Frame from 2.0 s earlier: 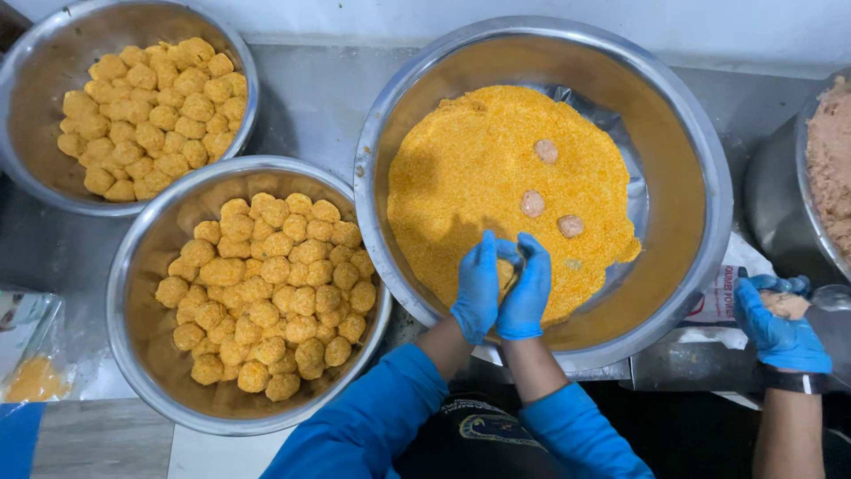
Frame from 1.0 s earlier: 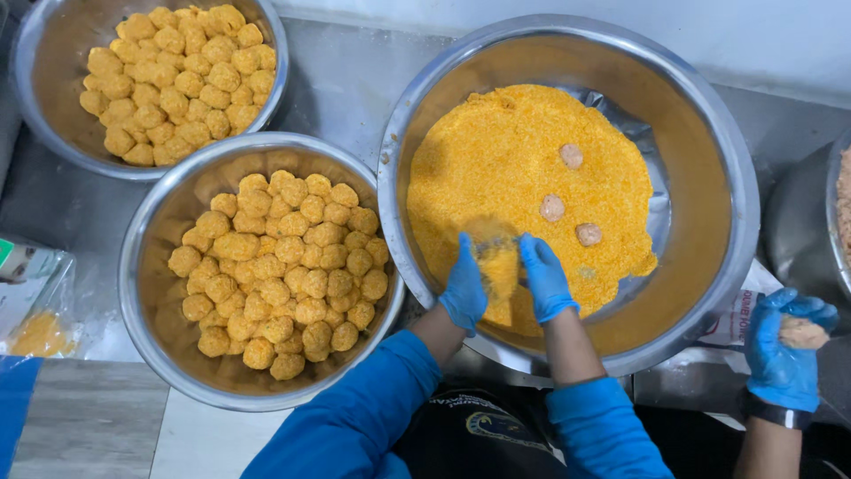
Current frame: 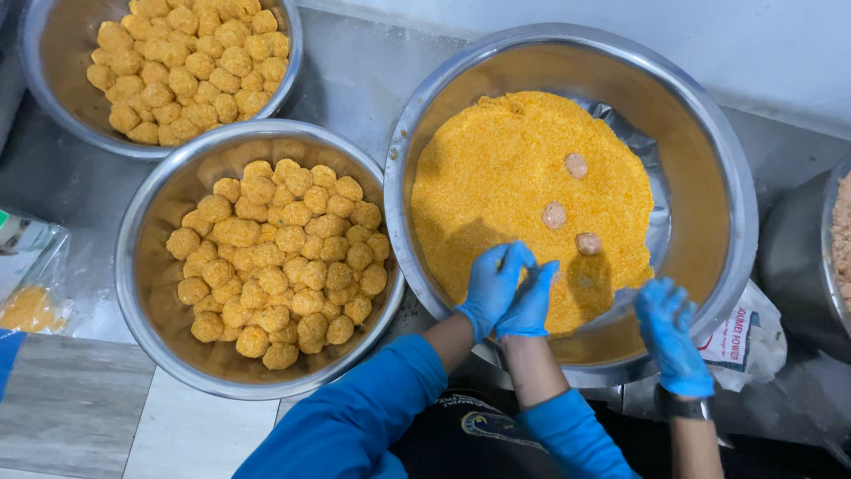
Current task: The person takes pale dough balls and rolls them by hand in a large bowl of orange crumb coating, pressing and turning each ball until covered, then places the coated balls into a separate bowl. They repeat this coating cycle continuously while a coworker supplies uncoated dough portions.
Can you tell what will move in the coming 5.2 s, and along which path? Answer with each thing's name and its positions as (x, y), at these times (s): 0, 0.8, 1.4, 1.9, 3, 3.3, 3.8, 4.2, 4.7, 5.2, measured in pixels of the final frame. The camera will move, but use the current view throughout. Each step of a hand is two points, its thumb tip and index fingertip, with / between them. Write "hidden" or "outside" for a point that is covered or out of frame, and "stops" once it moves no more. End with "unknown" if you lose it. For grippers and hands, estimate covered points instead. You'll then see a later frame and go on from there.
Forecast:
crumb-coated dough ball: hidden hidden hidden hidden hidden hidden hidden (491, 256) (498, 258) (449, 264)
left hand: (512, 245)/(522, 251) (510, 243)/(525, 256) (499, 235)/(510, 242) (345, 203)/(361, 197) (529, 246)/(527, 246) (508, 248)/(493, 227) (495, 251)/(486, 255) (485, 241)/(504, 251) (495, 241)/(501, 235) (454, 242)/(459, 241)
right hand: (548, 263)/(523, 250) (551, 258)/(523, 252) (539, 243)/(513, 244) (528, 244)/(511, 248) (520, 274)/(533, 262) (502, 284)/(524, 283) (523, 258)/(558, 249) (482, 269)/(502, 244) (515, 243)/(501, 238) (468, 248)/(451, 241)

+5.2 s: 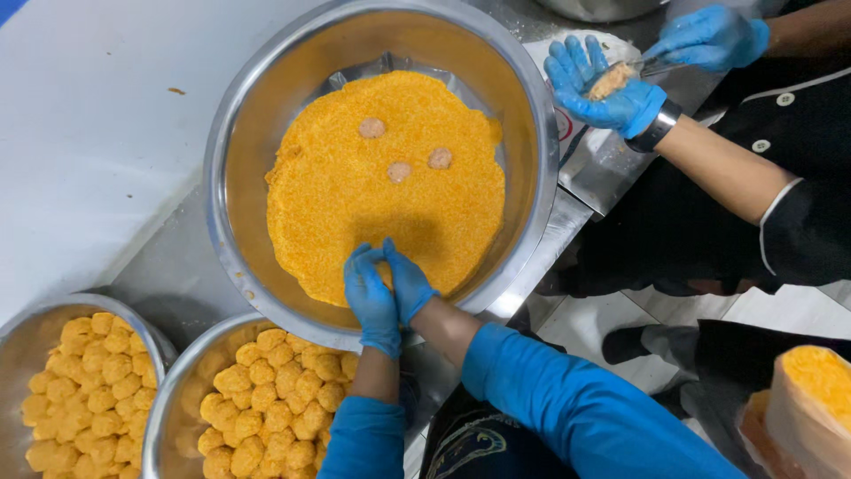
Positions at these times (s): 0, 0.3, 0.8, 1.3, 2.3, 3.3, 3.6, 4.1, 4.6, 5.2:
crumb-coated dough ball: (383, 271) (375, 277) (360, 286) (332, 289) (310, 284) (326, 253) (328, 242) (295, 284) (252, 355) hidden
left hand: (360, 259)/(370, 251) (341, 266)/(373, 261) (317, 274)/(354, 261) (290, 280)/(320, 261) (277, 267)/(308, 251) (295, 247)/(312, 233) (285, 248)/(307, 232) (223, 313)/(248, 266) (234, 438)/(252, 413) (243, 468)/(260, 448)
right hand: (379, 247)/(367, 257) (341, 270)/(355, 267) (386, 242)/(362, 246) (327, 244)/(317, 251) (288, 252)/(295, 252) (316, 221)/(313, 226) (326, 203)/(317, 223) (321, 234)/(309, 248) (254, 371)/(249, 366) (248, 336)/(249, 318)

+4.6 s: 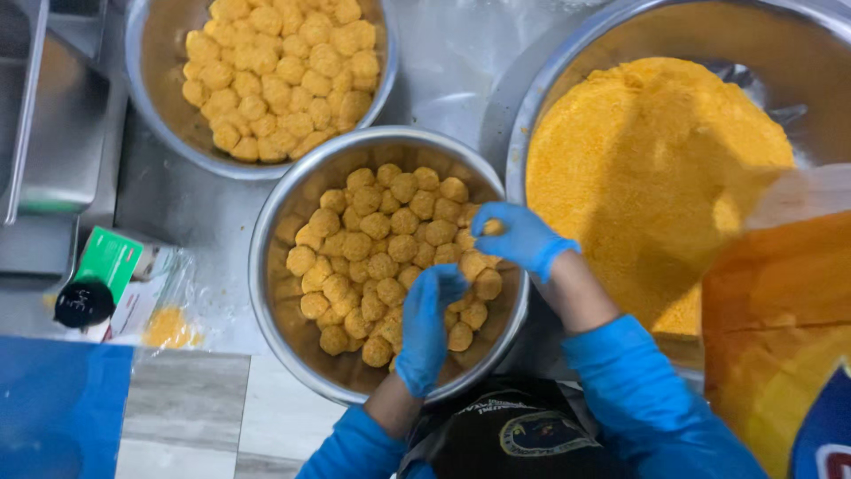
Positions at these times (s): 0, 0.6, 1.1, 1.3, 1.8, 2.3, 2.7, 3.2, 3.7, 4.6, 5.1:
crumb-coated dough ball: hidden (722, 256) (722, 256) (722, 256) (722, 256) (722, 256) (736, 258) (687, 252) (644, 246) (644, 246) (657, 258)
left hand: (433, 278)/(455, 273) (399, 296)/(418, 294) (445, 280)/(464, 285) (453, 286)/(472, 290) (514, 310)/(527, 317) (542, 301)/(555, 309) (632, 315)/(637, 311) (722, 223)/(681, 199) (673, 224)/(651, 207) (651, 259)/(642, 240) (679, 252)/(654, 227)
right hand: (480, 241)/(477, 231) (513, 215)/(523, 201) (607, 236)/(631, 233) (653, 253)/(708, 273) (610, 269)/(642, 271) (685, 244)/(683, 247) (792, 220)/(769, 231) (741, 222)/(709, 223) (765, 117)/(777, 95) (713, 303)/(726, 265) (719, 286)/(750, 244)

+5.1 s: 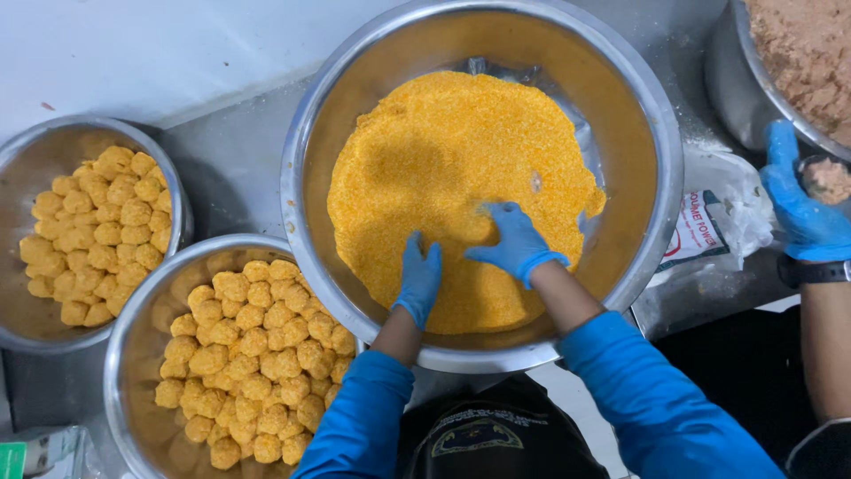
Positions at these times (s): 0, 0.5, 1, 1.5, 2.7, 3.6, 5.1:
crumb-coated dough ball: (473, 241) (477, 250) (465, 252) (469, 257) hidden (494, 249) (479, 279)
left hand: (440, 240)/(419, 226) (470, 260)/(476, 239) (451, 237)/(479, 232) (440, 234)/(476, 231) (483, 242)/(474, 226) (429, 249)/(466, 236) (442, 256)/(477, 260)
right hand: (472, 256)/(489, 207) (479, 260)/(482, 231) (485, 249)/(473, 243) (496, 246)/(483, 241) (489, 220)/(470, 233) (491, 240)/(477, 244) (514, 254)/(483, 252)

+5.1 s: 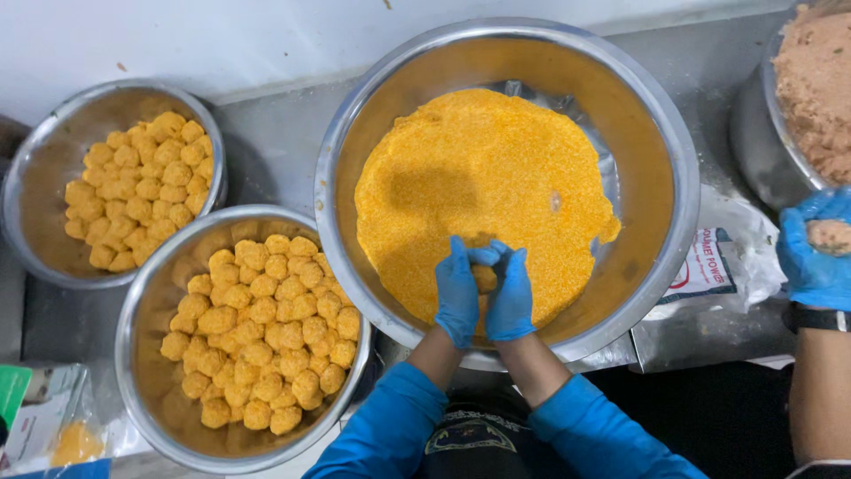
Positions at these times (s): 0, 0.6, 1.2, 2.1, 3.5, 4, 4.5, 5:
crumb-coated dough ball: (484, 278) (492, 267) (314, 271) hidden hidden hidden hidden hidden
left hand: (454, 241)/(486, 252) (461, 243)/(486, 242) (290, 277)/(317, 251) (444, 235)/(450, 235) (451, 228)/(484, 226) (451, 226)/(485, 228) (453, 227)/(485, 235) (452, 226)/(490, 235)
right hand: (522, 249)/(493, 244) (510, 234)/(479, 247) (506, 244)/(486, 256) (448, 253)/(459, 221) (496, 235)/(484, 228) (499, 237)/(494, 221) (502, 245)/(490, 230) (528, 241)/(489, 234)

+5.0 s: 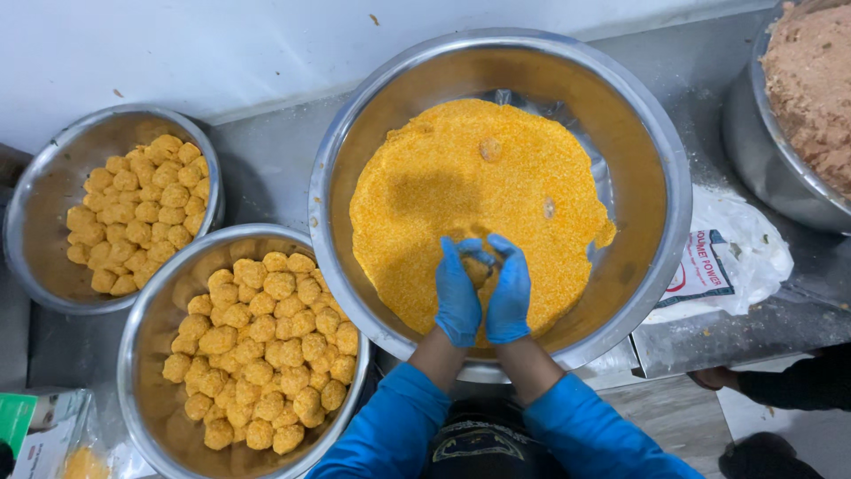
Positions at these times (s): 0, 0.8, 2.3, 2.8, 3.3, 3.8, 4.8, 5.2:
crumb-coated dough ball: (477, 270) (484, 277) (256, 317) hidden hidden hidden hidden hidden
left hand: (445, 240)/(484, 246) (456, 244)/(490, 259) (228, 314)/(251, 292) (464, 282)/(450, 272) (557, 246)/(549, 234) (512, 240)/(483, 240) (474, 248)/(501, 251) (458, 256)/(488, 253)
right hand: (521, 252)/(483, 246) (506, 254)/(495, 246) (519, 275)/(496, 280) (491, 271)/(518, 246) (579, 232)/(562, 235) (533, 221)/(552, 217) (510, 258)/(499, 250) (494, 257)/(481, 258)

